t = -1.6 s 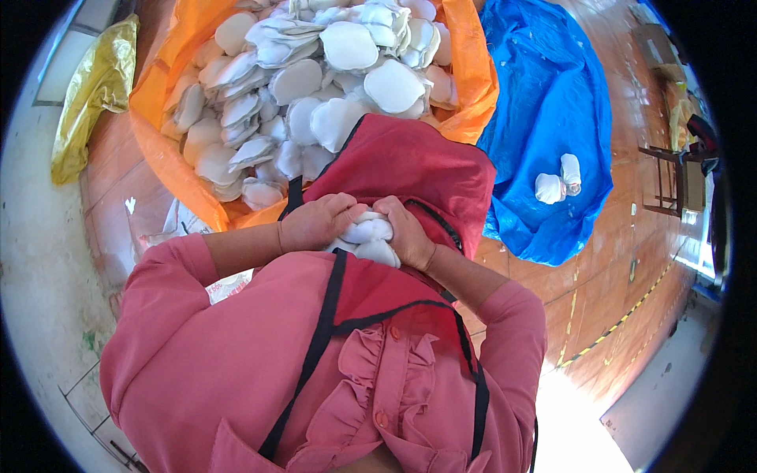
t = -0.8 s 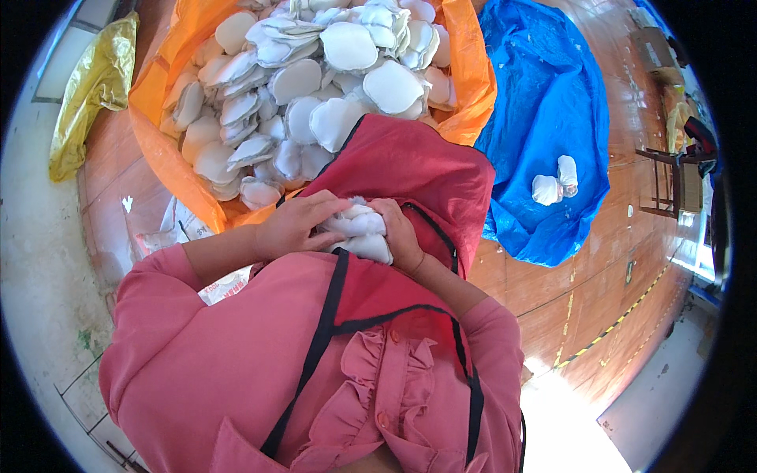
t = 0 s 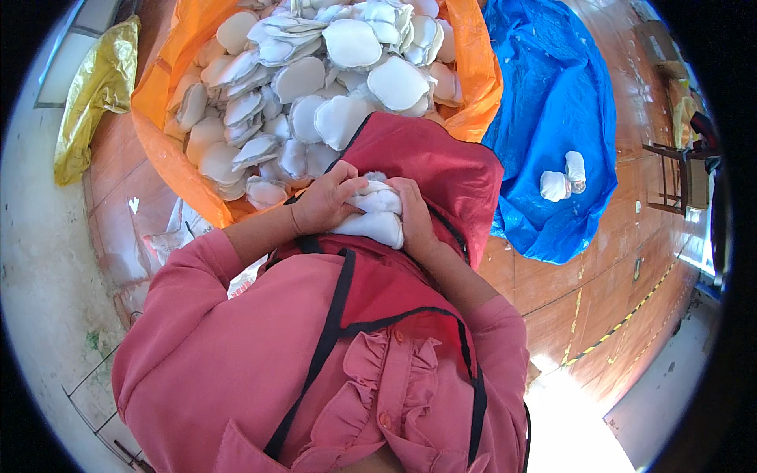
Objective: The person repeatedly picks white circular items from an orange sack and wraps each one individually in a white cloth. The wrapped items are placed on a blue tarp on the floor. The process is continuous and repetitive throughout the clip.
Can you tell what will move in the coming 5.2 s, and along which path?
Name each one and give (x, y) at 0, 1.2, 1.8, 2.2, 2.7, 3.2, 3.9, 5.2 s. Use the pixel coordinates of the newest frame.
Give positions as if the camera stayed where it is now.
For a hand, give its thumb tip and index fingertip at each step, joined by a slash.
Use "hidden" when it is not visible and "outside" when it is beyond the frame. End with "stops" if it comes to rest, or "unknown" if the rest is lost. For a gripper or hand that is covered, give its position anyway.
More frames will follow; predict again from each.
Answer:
bundle of white fabric pads: (375, 213) (375, 194) (371, 201) (377, 205) (373, 206) (375, 207) (371, 208) (380, 213)
left hand: (355, 210)/(367, 185) (368, 190)/(363, 177) (362, 192)/(360, 168) (357, 189)/(360, 178) (355, 193)/(360, 182) (362, 202)/(361, 183) (351, 193)/(356, 185) (368, 205)/(375, 197)
right hand: (390, 199)/(387, 183) (385, 181)/(388, 169) (377, 198)/(377, 175) (391, 209)/(383, 183) (378, 198)/(382, 183) (377, 203)/(381, 185) (371, 204)/(379, 188) (377, 182)/(384, 184)

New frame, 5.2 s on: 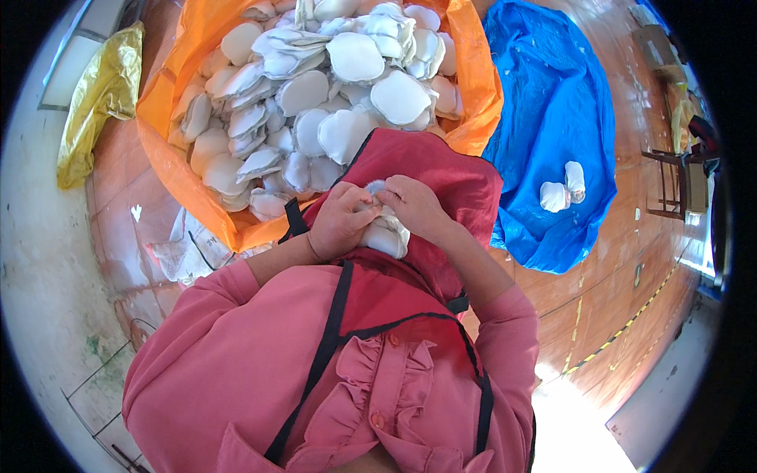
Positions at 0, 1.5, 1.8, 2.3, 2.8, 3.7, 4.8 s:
right hand: (380, 196)/(387, 199) (381, 226)/(391, 212) (378, 224)/(391, 214) (387, 223)/(386, 214) (388, 220)/(389, 203) (384, 200)/(389, 206) (387, 183)/(382, 202)

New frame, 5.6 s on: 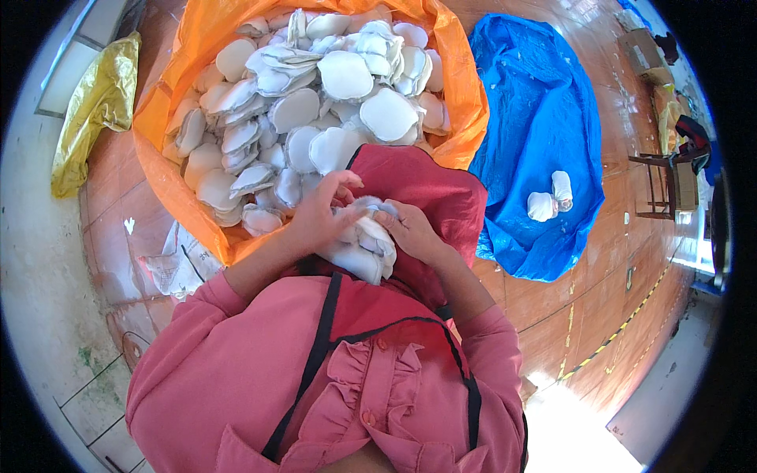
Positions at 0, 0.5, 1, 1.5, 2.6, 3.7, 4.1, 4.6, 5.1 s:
bundle of white fabric pads: (363, 240) (363, 252) (378, 269) (368, 264) (360, 220) (354, 222) (365, 226) (364, 218) (355, 231)
left hand: (364, 215)/(356, 185) (374, 249)/(393, 231) (384, 284)/(410, 269) (379, 296)/(395, 261) (369, 233)/(369, 170) (366, 234)/(363, 197) (368, 247)/(361, 213) (372, 229)/(361, 205) (367, 245)/(365, 227)
right hand: (375, 216)/(377, 219) (394, 239)/(400, 229) (413, 263)/(416, 248) (420, 269)/(426, 259) (387, 222)/(384, 214) (361, 212)/(384, 223) (371, 213)/(381, 226) (381, 198)/(382, 208) (384, 222)/(377, 187)

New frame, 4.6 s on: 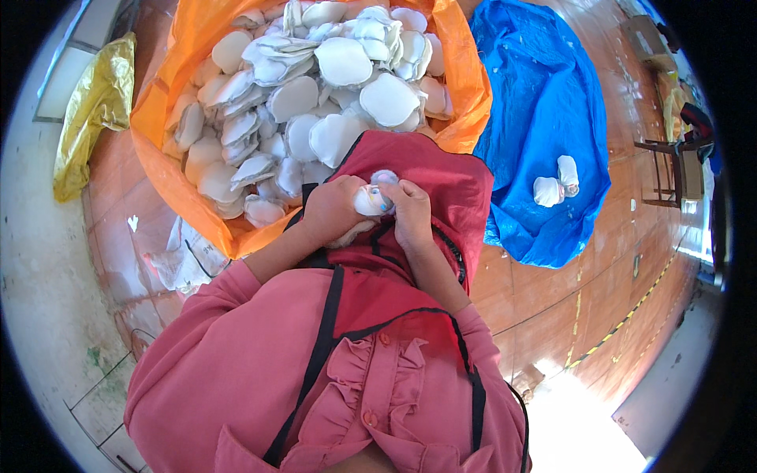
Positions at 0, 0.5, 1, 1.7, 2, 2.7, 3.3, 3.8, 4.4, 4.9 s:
bundle of white fabric pads: (367, 206) (357, 219) (367, 232) (369, 237) (372, 243) (380, 246) (376, 218) (374, 220) (370, 225) (368, 233)
left hand: (375, 217)/(364, 193) (370, 233)/(367, 215) (377, 245)/(375, 233) (372, 241)/(356, 219) (378, 247)/(361, 234) (371, 248)/(355, 238) (377, 207)/(368, 189) (373, 218)/(362, 209) (366, 233)/(348, 203) (364, 233)/(359, 212)
right hand: (384, 185)/(385, 195) (386, 209)/(379, 174) (393, 213)/(383, 206) (385, 221)/(387, 210) (390, 224)/(387, 218) (390, 207)/(381, 217) (385, 170)/(386, 176) (388, 178)/(379, 185) (376, 209)/(382, 194) (374, 229)/(377, 211)

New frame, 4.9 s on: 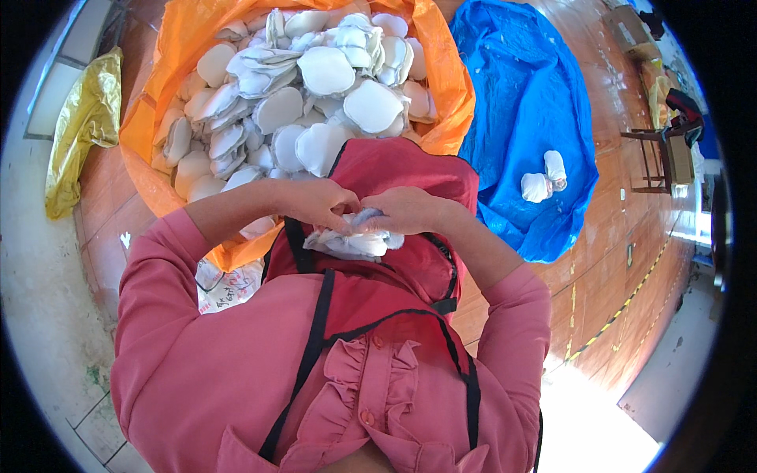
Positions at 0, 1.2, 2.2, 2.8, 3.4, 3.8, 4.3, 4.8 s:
bundle of white fabric pads: (356, 239) (367, 250) (373, 243) (365, 258) (357, 243) (354, 253) (350, 245) (348, 246)
left hand: (352, 239)/(346, 218) (365, 252)/(346, 244) (345, 243)/(345, 229) (371, 254)/(380, 236) (374, 239)/(368, 212) (356, 248)/(350, 235) (353, 226)/(348, 218) (350, 246)/(340, 226)
right hand: (362, 234)/(365, 217) (381, 238)/(379, 232) (414, 243)/(404, 229) (405, 240)/(392, 230) (376, 216)/(372, 222) (363, 228)/(358, 235) (363, 210)/(359, 219) (357, 213)/(349, 220)

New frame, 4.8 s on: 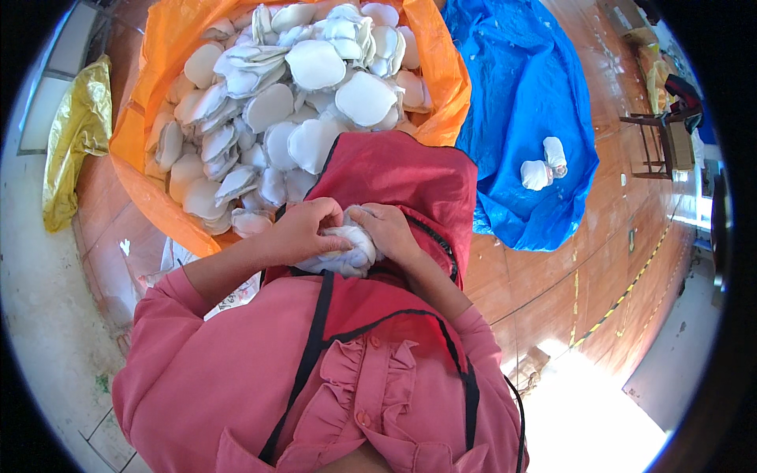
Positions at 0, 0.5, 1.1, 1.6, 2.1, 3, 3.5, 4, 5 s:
left hand: (347, 246)/(335, 226) (338, 267)/(330, 249) (351, 236)/(339, 215) (357, 245)/(335, 229) (343, 259)/(336, 243) (341, 244)/(342, 239) (342, 245)/(342, 241) (344, 242)/(340, 237) (348, 238)/(346, 219)
right hand: (353, 212)/(345, 219) (346, 222)/(343, 235) (349, 195)/(349, 201) (345, 200)/(344, 212) (347, 210)/(340, 225) (360, 233)/(348, 226) (350, 223)/(353, 222) (358, 211)/(356, 214) (345, 203)/(347, 204)

